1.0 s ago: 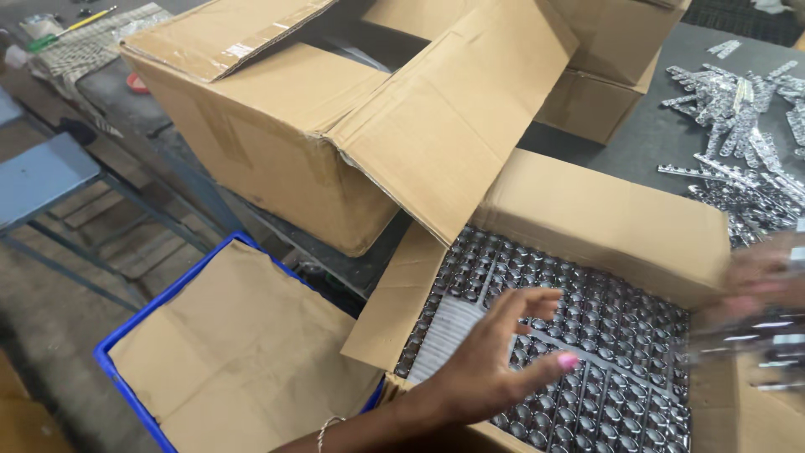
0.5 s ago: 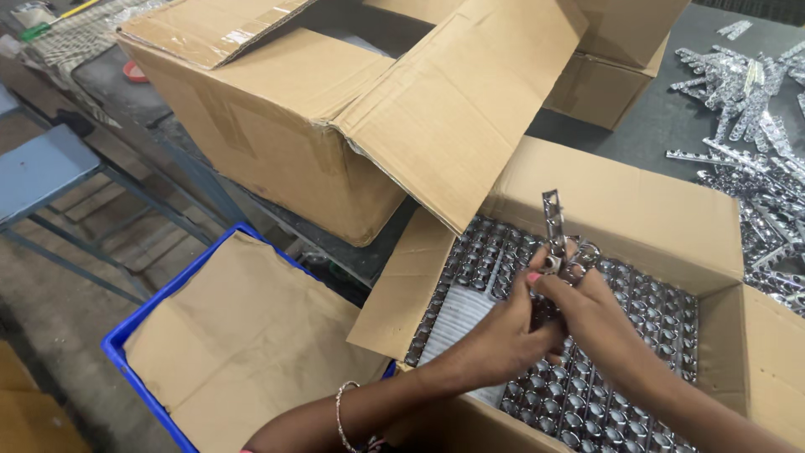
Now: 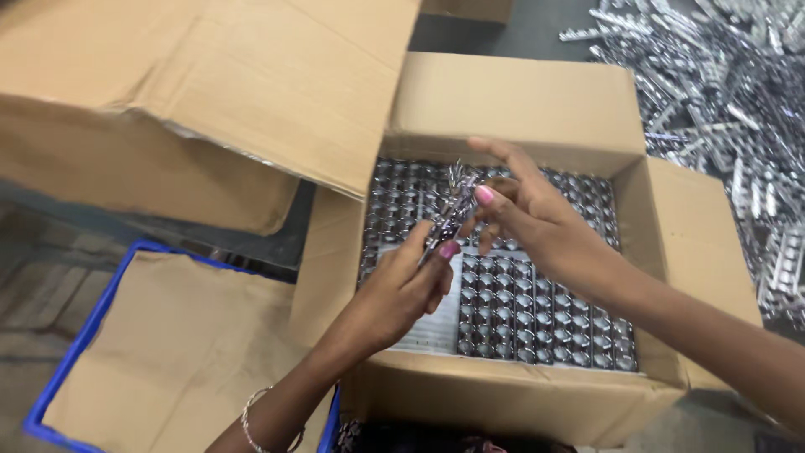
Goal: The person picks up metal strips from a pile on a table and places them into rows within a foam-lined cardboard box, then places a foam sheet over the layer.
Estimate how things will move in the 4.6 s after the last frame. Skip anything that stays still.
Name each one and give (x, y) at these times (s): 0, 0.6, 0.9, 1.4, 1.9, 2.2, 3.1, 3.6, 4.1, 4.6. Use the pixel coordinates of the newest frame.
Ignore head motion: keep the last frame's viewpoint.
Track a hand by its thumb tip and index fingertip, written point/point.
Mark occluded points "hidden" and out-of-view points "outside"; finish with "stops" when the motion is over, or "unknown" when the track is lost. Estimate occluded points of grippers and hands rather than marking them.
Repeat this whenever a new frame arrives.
bunch of shiny metal strips: (450, 216) (412, 224) (311, 256) (306, 281) (313, 283) (310, 277) (335, 277) (324, 271) (330, 269) (413, 273)
single shiny metal strip: hidden (450, 246) (431, 267) (395, 263) (394, 254) (443, 229) (455, 240) (413, 290) (405, 298) (391, 250)
left hand: (453, 247)/(452, 247) (403, 250)/(409, 243) (334, 262)/(355, 274) (323, 285)/(346, 295) (330, 284)/(351, 293) (328, 284)/(347, 283) (348, 287)/(364, 288) (332, 282)/(356, 277) (338, 282)/(363, 276) (405, 272)/(420, 281)
right hand: (475, 199)/(462, 159) (479, 220)/(473, 219) (444, 237)/(440, 233) (392, 263)/(400, 244) (396, 254)/(403, 242) (448, 239)/(449, 228) (453, 265)/(461, 243) (421, 319)/(416, 296) (409, 328)/(412, 308) (430, 263)/(427, 270)

